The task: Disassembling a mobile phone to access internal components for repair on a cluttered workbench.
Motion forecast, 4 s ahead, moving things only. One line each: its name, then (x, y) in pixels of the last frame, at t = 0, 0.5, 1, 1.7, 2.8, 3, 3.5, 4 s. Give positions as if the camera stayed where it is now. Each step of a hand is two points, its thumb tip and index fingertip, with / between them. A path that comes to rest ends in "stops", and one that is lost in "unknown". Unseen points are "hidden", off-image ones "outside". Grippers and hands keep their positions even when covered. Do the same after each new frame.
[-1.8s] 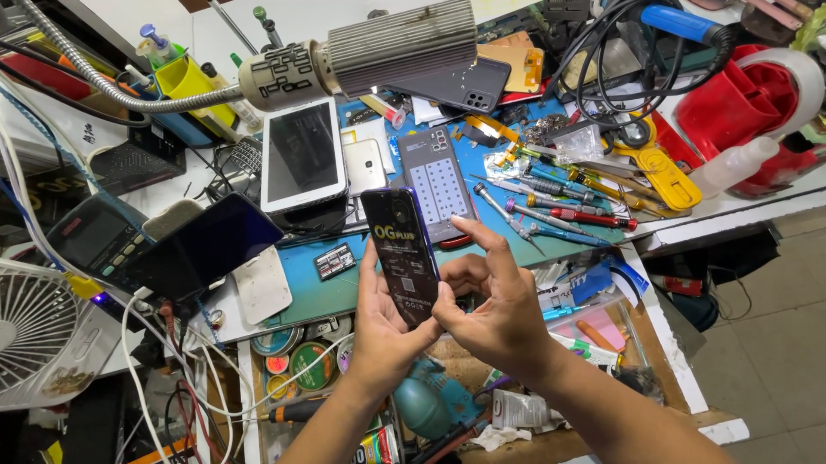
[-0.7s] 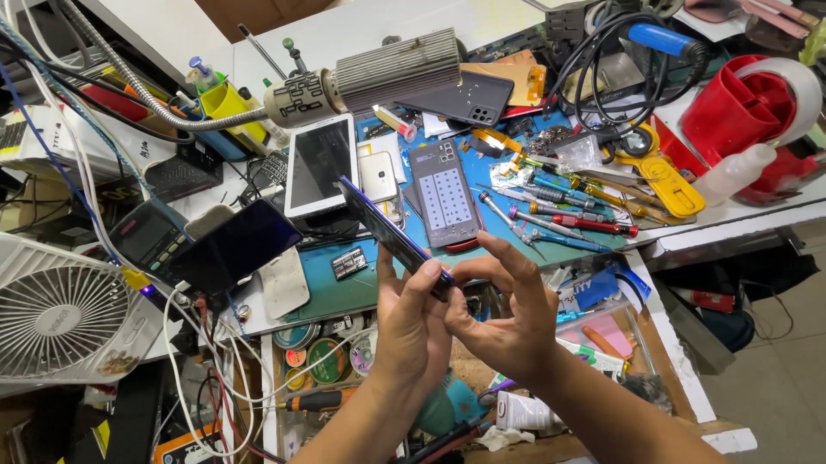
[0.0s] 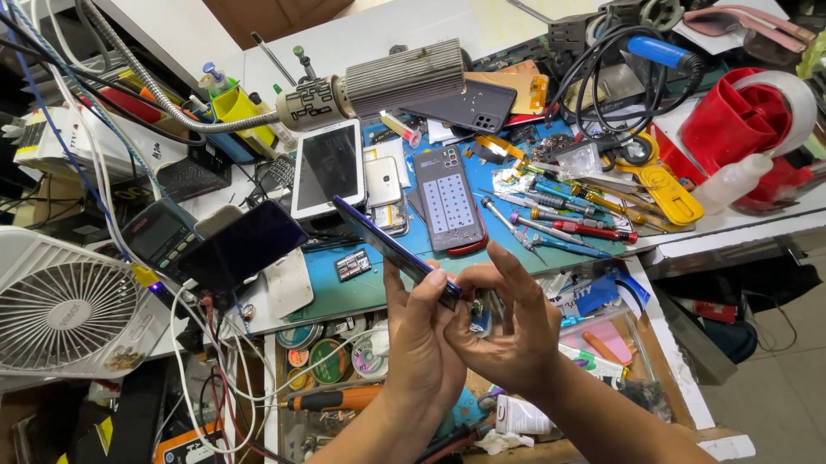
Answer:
blue smartphone without back cover: (394, 250) (392, 254) (386, 245) (378, 240) (369, 248) (367, 243) (360, 235) (359, 243)
left hand: (437, 277)/(404, 239) (432, 282)/(403, 254) (429, 284)/(387, 240) (352, 286)/(276, 183) (365, 249)/(366, 221) (369, 242)/(368, 213) (392, 228)/(353, 213) (402, 243)/(337, 206)
right hand: (448, 301)/(496, 248) (452, 304)/(495, 253) (475, 323)/(479, 275) (611, 305)/(602, 281) (561, 353)/(555, 336) (523, 346)/(527, 348) (486, 328)/(496, 332) (570, 241)/(581, 247)

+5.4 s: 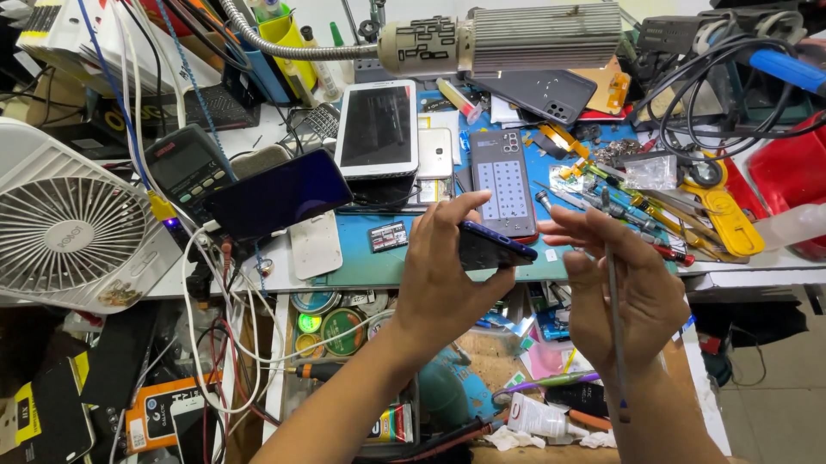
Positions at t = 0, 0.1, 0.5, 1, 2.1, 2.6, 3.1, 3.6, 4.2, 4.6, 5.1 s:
blue smartphone without back cover: (490, 246) (500, 255) (515, 260) (462, 273) (507, 265) (518, 264) (506, 260) (505, 258) (472, 249) (405, 276) (392, 280)
long thin metal pry tool: (616, 322) (601, 310) (570, 334) (552, 347) (559, 332) (607, 318) (655, 318) (676, 323) (706, 325) (565, 350) (512, 376)
left hand: (505, 264)/(483, 200) (508, 274)/(490, 197) (539, 290)/(489, 197) (449, 271)/(502, 255) (545, 342)/(500, 295) (536, 279)/(503, 244) (517, 273)/(493, 239) (517, 273)/(496, 240) (514, 264)/(464, 227) (461, 279)/(390, 260) (448, 282)/(372, 272)
right hand: (573, 256)/(592, 214) (536, 283)/(566, 220) (520, 262)/(532, 246) (505, 301)/(516, 281) (517, 269)/(531, 257) (601, 251)/(604, 204) (559, 278)/(595, 277) (557, 278)/(599, 278) (636, 274)/(665, 273) (575, 363)/(569, 354) (566, 413)/(561, 398)

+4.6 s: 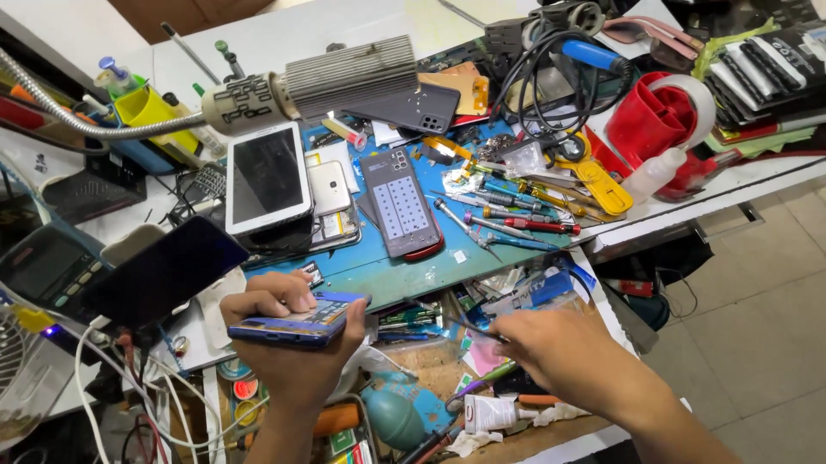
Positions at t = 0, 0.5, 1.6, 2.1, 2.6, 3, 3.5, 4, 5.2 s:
blue smartphone without back cover: (299, 318) (286, 327) (299, 338) (298, 343) (292, 348) (306, 338) (318, 336) (303, 337) (280, 329)
long thin metal pry tool: (497, 338) (463, 375) (471, 385) stops
flat black packet with lettering: hidden hidden (526, 373) (533, 355) (552, 319) (509, 347) (523, 355) stops
left hand: (357, 306)/(280, 307) (344, 313)/(264, 325) (374, 305)/(314, 286) (383, 311)/(323, 285) (389, 307)/(330, 272) (369, 301)/(317, 297) (360, 293)/(309, 295) (370, 301)/(316, 301) (342, 309)/(249, 328)
right hand: (505, 348)/(499, 341) (516, 396)/(510, 383) (532, 339)/(526, 336) (543, 360)/(543, 346) (559, 327)/(551, 320) (511, 392)/(494, 363) (432, 436)/(444, 427) (477, 353)/(471, 332) (517, 311)/(500, 303)

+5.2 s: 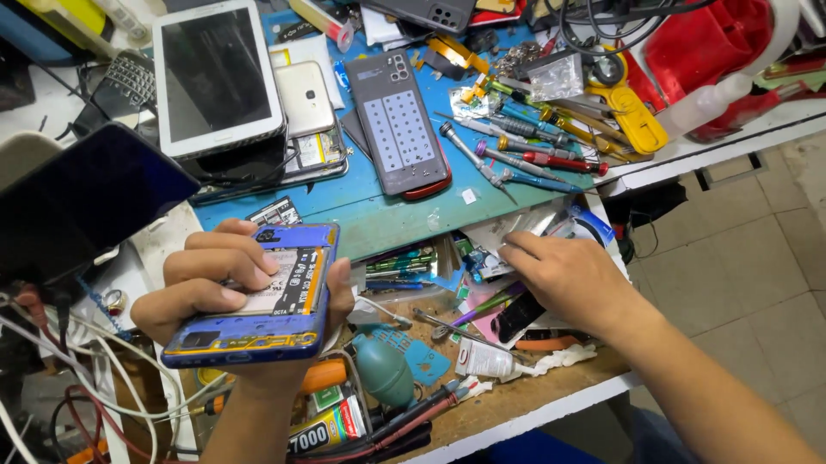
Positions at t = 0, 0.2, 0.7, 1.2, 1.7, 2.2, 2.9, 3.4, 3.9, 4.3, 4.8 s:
blue smartphone without back cover: (265, 294) (269, 297) (424, 353) (410, 346) (406, 341) (412, 338) (370, 320) (336, 268) (386, 203) (398, 212) (399, 212)
black-handled craft knife: hidden hidden hidden hidden hidden (552, 67) (588, 81) (704, 91) (548, 188) (522, 209) (519, 209)
blue and white plastic package: (574, 229) (583, 224) (577, 224) (610, 245) stops
left hand: (348, 265)/(219, 293) (358, 262)/(234, 298) (482, 346)/(430, 376) (471, 338)/(415, 367) (466, 338)/(402, 365) (474, 339)/(408, 370) (436, 314)/(349, 332) (410, 250)/(312, 241) (417, 220)/(351, 189) (415, 227)/(378, 199) (418, 231)/(381, 200)
right hand: (525, 260)/(508, 251) (520, 261)/(511, 239) (513, 264)/(512, 239) (654, 142)/(644, 131) (592, 135)/(586, 118) (598, 144)/(575, 136) (590, 90)/(597, 79) (632, 126)/(645, 100) (456, 205)/(501, 178) (449, 218)/(485, 206) (445, 214)/(487, 211)

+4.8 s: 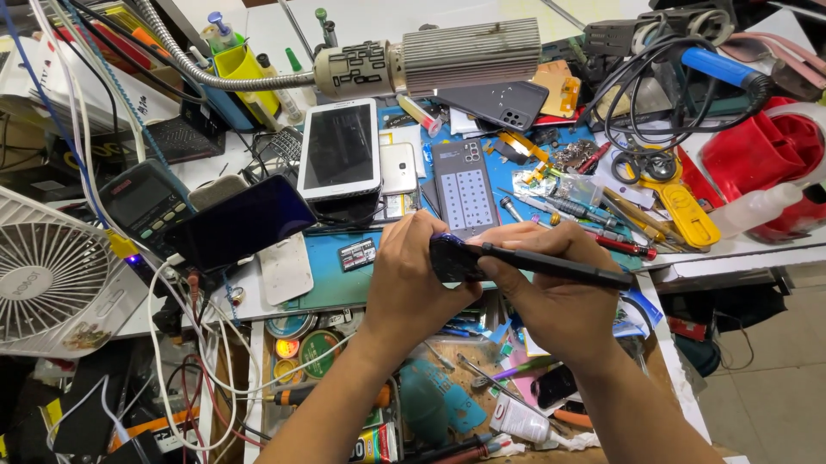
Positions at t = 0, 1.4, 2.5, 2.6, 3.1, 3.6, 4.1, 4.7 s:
blue smartphone without back cover: (456, 258) (394, 226) (437, 245) (439, 245) (433, 246) (424, 242) stops
black-handled craft knife: (549, 264) (569, 241) (554, 268) (552, 267) (506, 329) (556, 282) (548, 286) (543, 290)
left hand: (469, 276)/(443, 245) (447, 248)/(396, 213) (454, 264)/(420, 231) (454, 264)/(420, 230) (457, 259)/(420, 233) (465, 260)/(417, 227) (463, 258)/(416, 226) (468, 258)/(419, 234)
right hand: (489, 260)/(522, 262) (514, 234)/(542, 225) (489, 267)/(517, 256) (489, 267)/(517, 256) (484, 293)/(484, 285) (490, 270)/(522, 264) (476, 275)/(509, 269) (475, 268)/(508, 273)

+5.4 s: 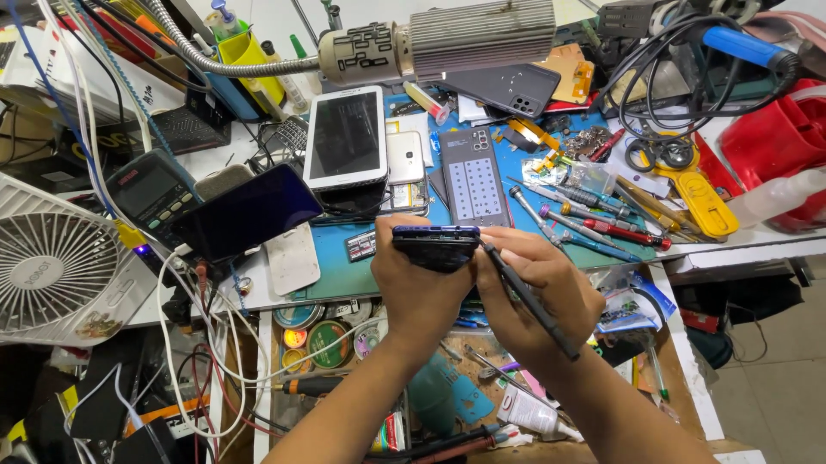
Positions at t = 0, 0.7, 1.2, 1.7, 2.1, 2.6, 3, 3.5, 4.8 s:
blue smartphone without back cover: (435, 246) (413, 235) (412, 232) (407, 235) (409, 230) (404, 230) (401, 226) (397, 227) (393, 228)
black-handled craft knife: (529, 299) (526, 258) (526, 266) (523, 256) (541, 231) (518, 243) (526, 235) (516, 240) (513, 240)
left hand: (481, 249)/(424, 236) (456, 209)/(410, 210) (469, 217)/(417, 216) (459, 217)/(409, 219) (422, 202)/(387, 203) (414, 200)/(378, 198) (403, 189)/(375, 196) stops
right hand: (471, 258)/(499, 271) (468, 248)/(493, 244) (462, 252)/(492, 250) (462, 245)/(485, 244) (490, 223)/(510, 225) (466, 238)/(484, 235) (478, 236)/(492, 226) (467, 242)/(486, 235) (459, 246)/(480, 242)

